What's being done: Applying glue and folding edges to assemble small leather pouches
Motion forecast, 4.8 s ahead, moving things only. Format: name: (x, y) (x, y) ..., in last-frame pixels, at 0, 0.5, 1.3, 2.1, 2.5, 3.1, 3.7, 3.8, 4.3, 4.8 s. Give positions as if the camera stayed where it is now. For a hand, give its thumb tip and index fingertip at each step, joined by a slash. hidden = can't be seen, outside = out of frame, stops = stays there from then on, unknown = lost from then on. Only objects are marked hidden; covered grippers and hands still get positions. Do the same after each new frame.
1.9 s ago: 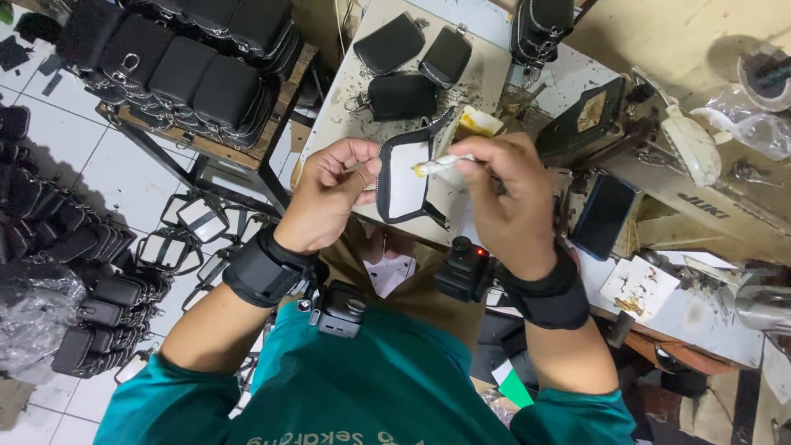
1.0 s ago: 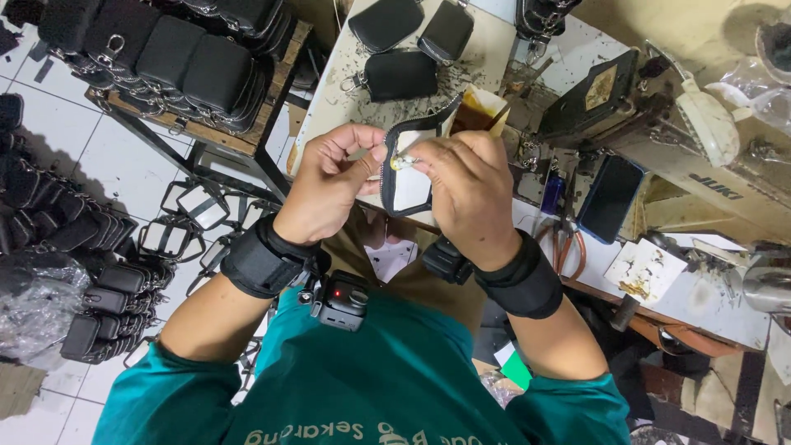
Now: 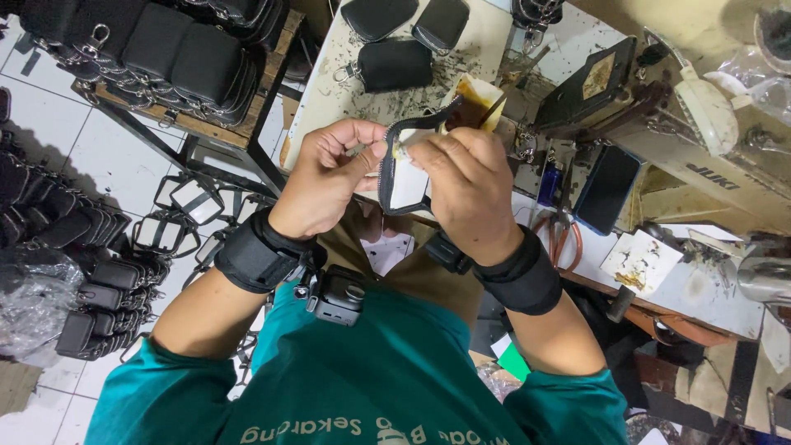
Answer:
black zippered pouch with white inner panels: (408, 167) (403, 150) (400, 131) (410, 137) (414, 147) (392, 144) (384, 138) (383, 137) (403, 140) (410, 156)
small white glue applicator stick: (407, 147) (418, 184) (432, 179) (405, 156) (407, 149) (479, 139) (470, 119) (473, 123) (454, 143) (424, 128)
left hand: (384, 144)/(391, 137) (373, 130)/(379, 126) (382, 150)/(388, 139) (385, 150)/(396, 143) (388, 156)/(402, 146) (371, 147)/(384, 130) (353, 139)/(365, 125) (356, 138)/(367, 122) (376, 139)/(392, 121) (383, 147)/(403, 131)
right hand: (420, 148)/(408, 150) (445, 185)/(430, 181) (460, 178)/(450, 168) (419, 159)/(409, 153) (421, 153)/(409, 152) (512, 136)/(489, 131) (472, 106)/(472, 112) (475, 116)/(477, 115) (472, 134)/(462, 126) (445, 118)/(434, 111)

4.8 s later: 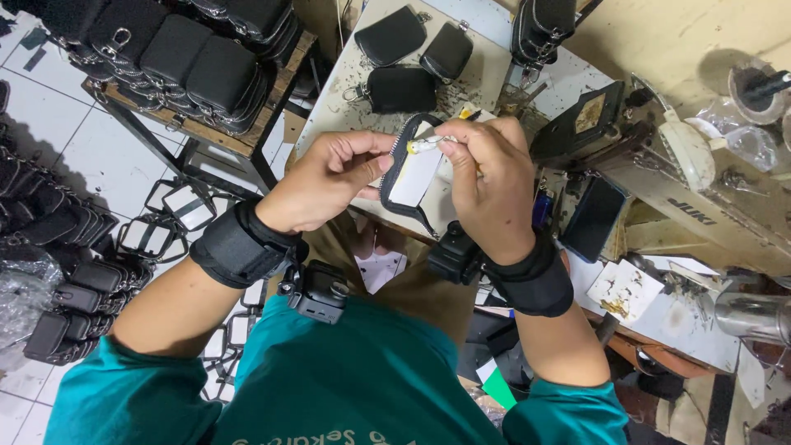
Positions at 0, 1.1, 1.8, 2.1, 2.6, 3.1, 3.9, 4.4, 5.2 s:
black zippered pouch with white inner panels: (413, 169) (407, 159) (415, 164) (413, 186) (410, 178) (413, 188) (409, 194) (398, 185) (422, 143)
small white glue applicator stick: (429, 143) (403, 204) (390, 205) (421, 175) (431, 202) (404, 203) (444, 187) (488, 206) (452, 172)
left hand: (388, 160)/(408, 146) (387, 152)/(406, 137) (389, 160)/(410, 143) (389, 178)/(410, 167) (385, 175)/(407, 156) (386, 181)/(408, 167) (373, 180)/(398, 162) (355, 168)/(377, 149) (373, 191)/(389, 167)
right hand: (449, 135)/(439, 129) (418, 217)/(401, 213) (415, 205)/(390, 202) (422, 191)/(417, 188) (441, 217)/(428, 213) (408, 219)/(402, 212) (468, 197)/(447, 192) (514, 204)/(506, 200) (478, 178)/(473, 171)

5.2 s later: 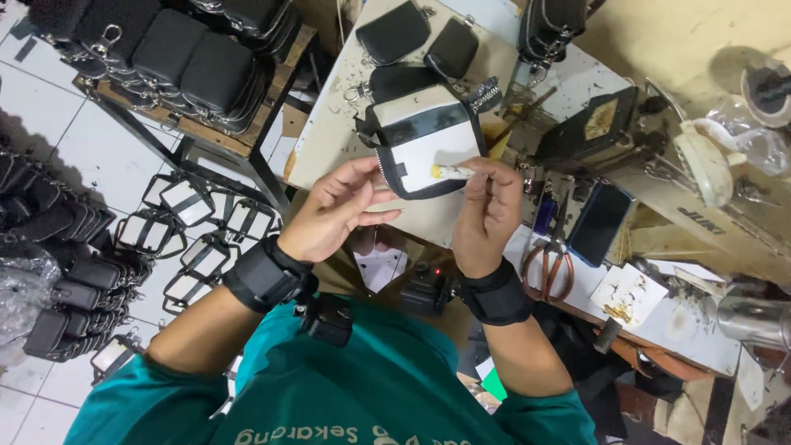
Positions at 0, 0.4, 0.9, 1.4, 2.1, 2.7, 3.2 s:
black zippered pouch with white inner panels: (424, 141) (409, 147) (328, 114) (331, 118) (368, 126) (408, 140) (363, 147)
small white glue applicator stick: (455, 172) (432, 183) (483, 140) (480, 134) (491, 146) (485, 139) (451, 142)
left hand: (373, 190)/(390, 165) (365, 176)/(375, 169) (284, 138)/(295, 136) (293, 145)/(305, 138) (329, 144)/(344, 132) (369, 161)/(385, 144) (325, 155)/(341, 144)
right hand: (481, 179)/(475, 171) (456, 187)/(452, 180) (496, 135)/(490, 133) (482, 123)/(481, 125) (499, 134)/(492, 131) (505, 132)/(501, 120) (459, 127)/(452, 134)

